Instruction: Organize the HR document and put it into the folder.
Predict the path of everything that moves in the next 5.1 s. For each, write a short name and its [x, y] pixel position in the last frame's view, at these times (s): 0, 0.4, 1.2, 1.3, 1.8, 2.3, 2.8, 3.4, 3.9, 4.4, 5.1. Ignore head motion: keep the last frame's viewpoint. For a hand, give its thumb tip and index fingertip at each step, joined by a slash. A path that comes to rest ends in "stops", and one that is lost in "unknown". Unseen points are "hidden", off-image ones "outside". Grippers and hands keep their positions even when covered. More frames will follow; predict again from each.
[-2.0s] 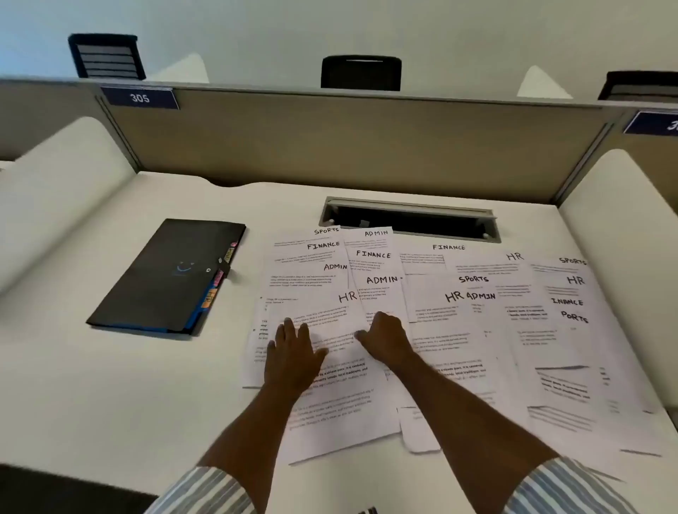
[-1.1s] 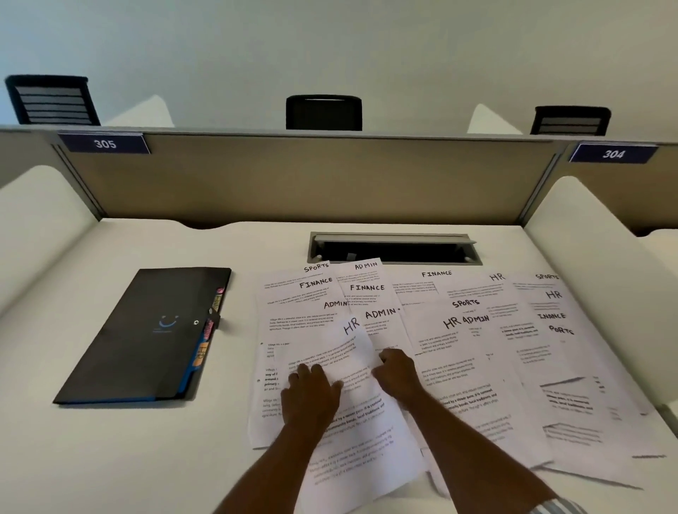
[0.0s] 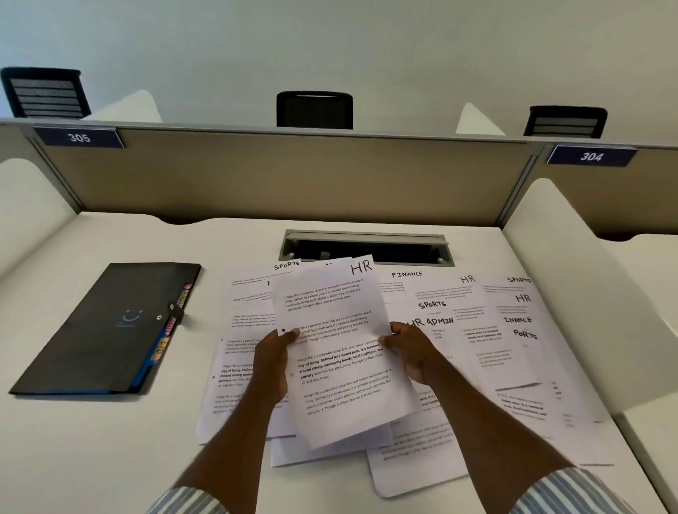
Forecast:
white printed sheet marked HR: [341, 352] [345, 352] [360, 357] [365, 356] [409, 355] [422, 342] [422, 334] [424, 331] [439, 321] [445, 319] [466, 310]
white printed sheet marked HR: [413, 424] [422, 413] [435, 404] [442, 398] [480, 368] [497, 354] [512, 370] hidden hidden hidden hidden
white printed sheet marked HR: [466, 318] [466, 318] [466, 318] [466, 318] [466, 318] [466, 318] [466, 318] [466, 318] [490, 322] [496, 329] [521, 289]
left hand: [302, 335]/[301, 330] [315, 342]/[314, 332] [323, 349]/[325, 338] [326, 349]/[327, 337] [379, 342]/[374, 329] [391, 330]/[387, 322] [403, 325]/[394, 313] [402, 324]/[395, 315] [419, 314]/[412, 305] [418, 312]/[418, 301] [436, 303]/[434, 291]
right hand: [379, 341]/[372, 332] [409, 329]/[416, 338] [426, 365]/[436, 356] [434, 361]/[438, 354] [465, 334]/[457, 323] [474, 317]/[467, 311] [457, 309]/[450, 303] [479, 305]/[476, 309] [489, 329]/[511, 322] [514, 332]/[514, 328] [562, 296]/[547, 287]

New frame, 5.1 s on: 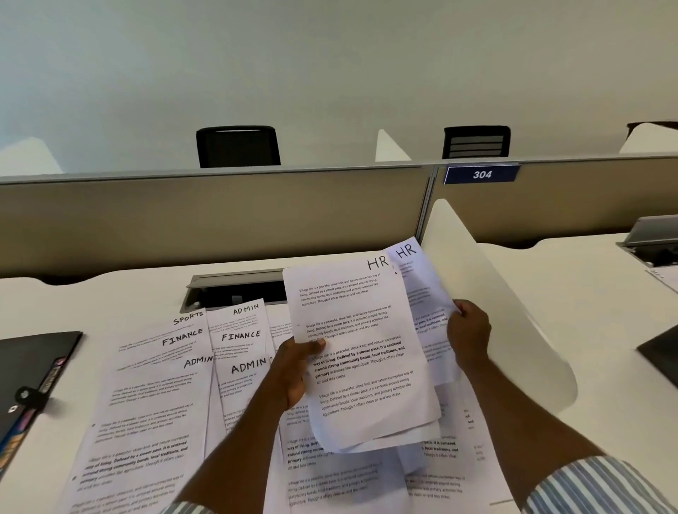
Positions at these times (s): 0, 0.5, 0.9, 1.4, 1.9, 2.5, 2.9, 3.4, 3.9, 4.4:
white printed sheet marked HR: [360, 350] [358, 333] [357, 333] [342, 338] [345, 336] [332, 296] [328, 322] [329, 327] [336, 333] [340, 328]
white printed sheet marked HR: [421, 316] [417, 285] [406, 271] [390, 292] hidden hidden hidden hidden hidden hidden
white printed sheet marked HR: [428, 327] [428, 327] [428, 327] [428, 327] [428, 327] [428, 327] [428, 327] [428, 327] [428, 327] [408, 325]
left hand: [327, 347]/[328, 333] [332, 333]/[331, 318] [325, 322]/[326, 314] [305, 332]/[302, 321] [310, 330]/[306, 325] [306, 313]/[294, 297] [295, 337]/[293, 331] [296, 338]/[293, 324] [301, 346]/[298, 334] [309, 338]/[306, 328]
right hand: [456, 319]/[443, 311] [444, 299]/[440, 290] [417, 314]/[407, 301] [395, 330]/[381, 323] [383, 338]/[378, 322] [361, 320]/[360, 308] [355, 340]/[355, 332] [384, 311]/[373, 326] [407, 331]/[405, 322] [417, 320]/[407, 313]

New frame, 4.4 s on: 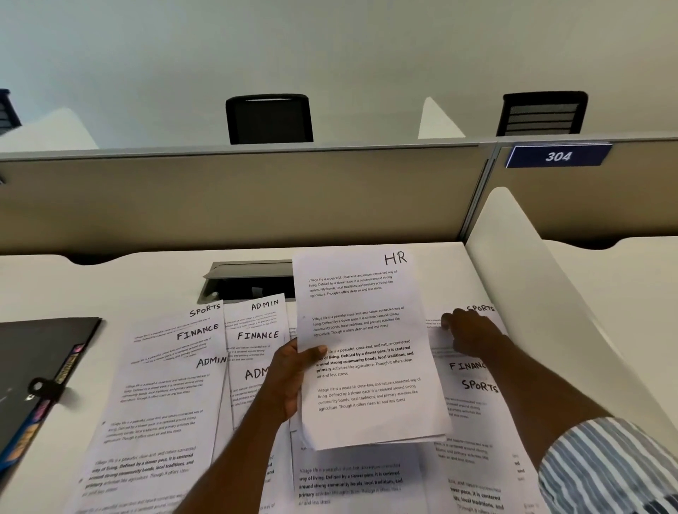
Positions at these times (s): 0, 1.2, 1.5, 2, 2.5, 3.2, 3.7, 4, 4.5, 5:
white printed sheet marked HR: [367, 344] [383, 342] [385, 340] [382, 334] [385, 326] [364, 338] [325, 340] [306, 344] [252, 343] [216, 322]
white printed sheet marked HR: [447, 339] [461, 323] [476, 320] [493, 326] [505, 314] [478, 390] hidden hidden hidden hidden
left hand: [330, 356]/[327, 341] [341, 347]/[339, 333] [343, 348]/[341, 332] [343, 345]/[338, 328] [335, 335]/[332, 318] [318, 347]/[309, 322] [275, 350]/[267, 333] [260, 356]/[256, 341] [205, 377]/[206, 340] [159, 356]/[173, 334]
right hand: [459, 334]/[447, 323] [459, 307]/[448, 306] [470, 287]/[456, 286] [477, 242]/[466, 240] [477, 182]/[463, 189] [397, 199]/[382, 207] [402, 279]/[378, 292] [344, 342]/[344, 317] [301, 324]/[307, 304] [256, 323]/[267, 302]

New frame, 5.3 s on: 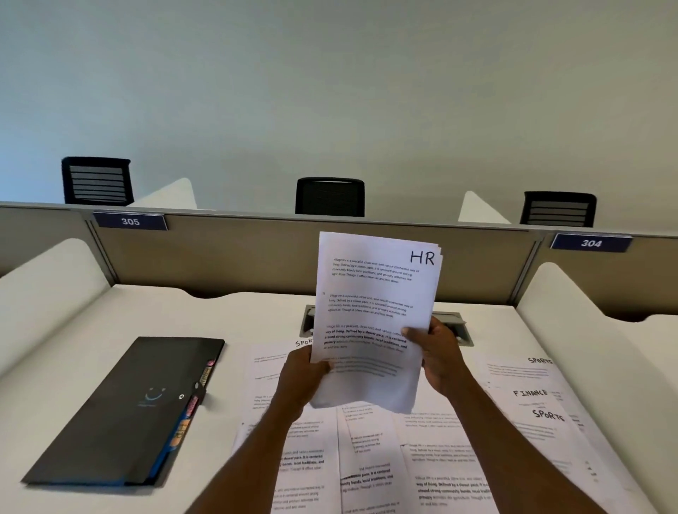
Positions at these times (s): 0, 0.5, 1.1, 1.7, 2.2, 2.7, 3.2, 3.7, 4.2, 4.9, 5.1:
white printed sheet marked HR: [373, 321] [340, 346] [319, 367] [322, 368] [325, 370] [330, 375] [326, 375] [323, 382] [321, 387] [315, 383] [315, 383]
black expanding folder with smiley: [132, 407] [132, 407] [132, 407] [141, 409] [167, 400] [184, 406] stops
left hand: [333, 365]/[335, 355] [307, 360]/[311, 348] [282, 372]/[284, 363] [212, 424]/[172, 411] [233, 419]/[210, 406] [243, 428]/[220, 406] [240, 419]/[215, 405] [234, 421]/[215, 410] [248, 408]/[218, 397] [241, 403]/[230, 390] [242, 405]/[230, 386]
right hand: [400, 332]/[400, 318] [367, 363]/[365, 348] [349, 374]/[351, 375] [343, 385]/[343, 376] [346, 388]/[346, 376] [350, 391]/[352, 384] [345, 390]/[348, 381] [346, 397]/[345, 385] [344, 399]/[341, 390] [340, 394]/[337, 383] [339, 394]/[338, 383]

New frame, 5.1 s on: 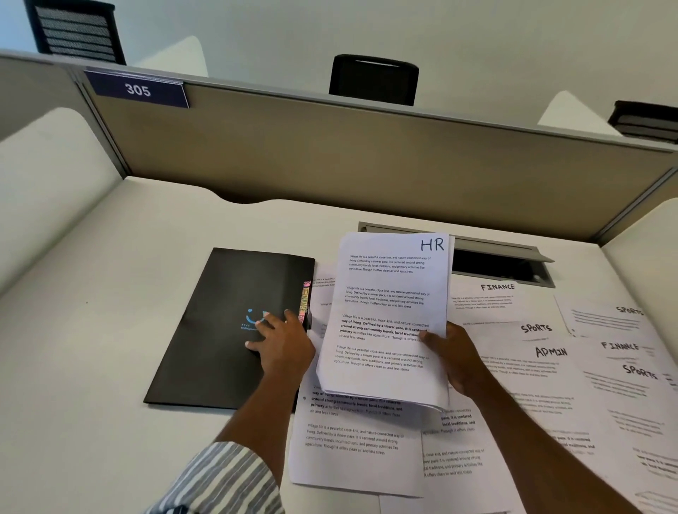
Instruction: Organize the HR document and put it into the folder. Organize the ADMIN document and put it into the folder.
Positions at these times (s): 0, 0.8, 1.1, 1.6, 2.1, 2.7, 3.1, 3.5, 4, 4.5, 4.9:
white printed sheet marked HR: [388, 319] [370, 293] [358, 280] [325, 286] [316, 280] [303, 275] [297, 270] [288, 248] [305, 271] hidden hidden
black expanding folder with smiley: [235, 326] [240, 321] [232, 316] [230, 313] [228, 309] [238, 304] [243, 300] [242, 302] [249, 313] stops
left hand: [301, 333]/[284, 311] [282, 303]/[285, 305] [283, 301]/[285, 289] [288, 294]/[284, 274] [285, 292]/[279, 266] [301, 283]/[287, 263] [296, 277]/[286, 258] [295, 279]/[284, 256] [308, 298]/[302, 276] [309, 306]/[305, 309] [344, 314]/[331, 293]
right hand: [419, 335]/[415, 321] [406, 311]/[400, 300] [395, 295]/[390, 289] [355, 284]/[350, 278] [342, 278]/[340, 273] [308, 288]/[309, 275] [293, 297]/[288, 296] [288, 296]/[287, 297] [305, 307]/[314, 289] [320, 321]/[315, 299] [342, 327]/[351, 312]

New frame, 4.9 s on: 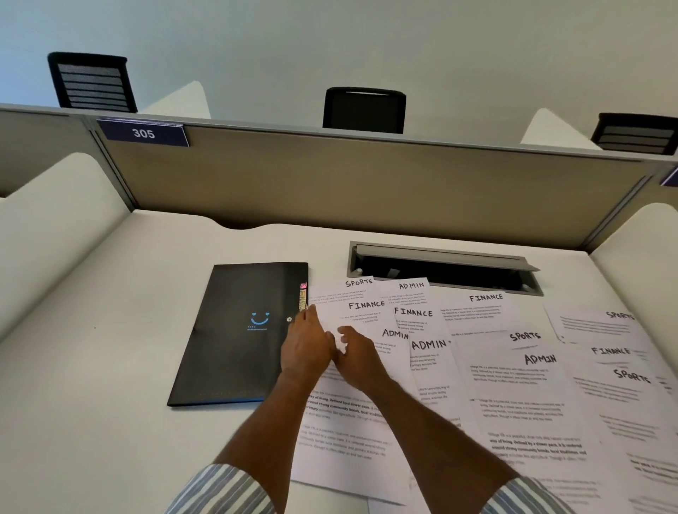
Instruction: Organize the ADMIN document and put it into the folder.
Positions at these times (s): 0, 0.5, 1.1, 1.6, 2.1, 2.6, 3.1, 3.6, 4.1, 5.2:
white printed sheet marked ADMIN: [352, 408] [361, 408] [381, 401] [411, 379] [394, 384] [352, 374] [363, 374] [368, 379] [392, 380] [460, 389]
white printed sheet marked ADMIN: [432, 401] [432, 401] [432, 401] [432, 401] [432, 401] [425, 441] [429, 434] [432, 432] [458, 427] [538, 407]
left hand: [331, 328]/[319, 309] [377, 403]/[343, 366] [391, 394]/[359, 367] [372, 359]/[361, 356] [356, 369]/[355, 357] [318, 363]/[317, 352] [327, 362]/[326, 352] [334, 366]/[332, 356] [358, 367]/[355, 354] [429, 373]/[428, 362]
right hand: [330, 341]/[339, 326] [394, 388]/[408, 377] [426, 376]/[423, 377] [459, 353]/[450, 352] [441, 354]/[441, 369] [422, 399]/[457, 392] [422, 400]/[457, 382] [430, 396]/[459, 374] [447, 393]/[460, 384] [530, 378]/[520, 374]

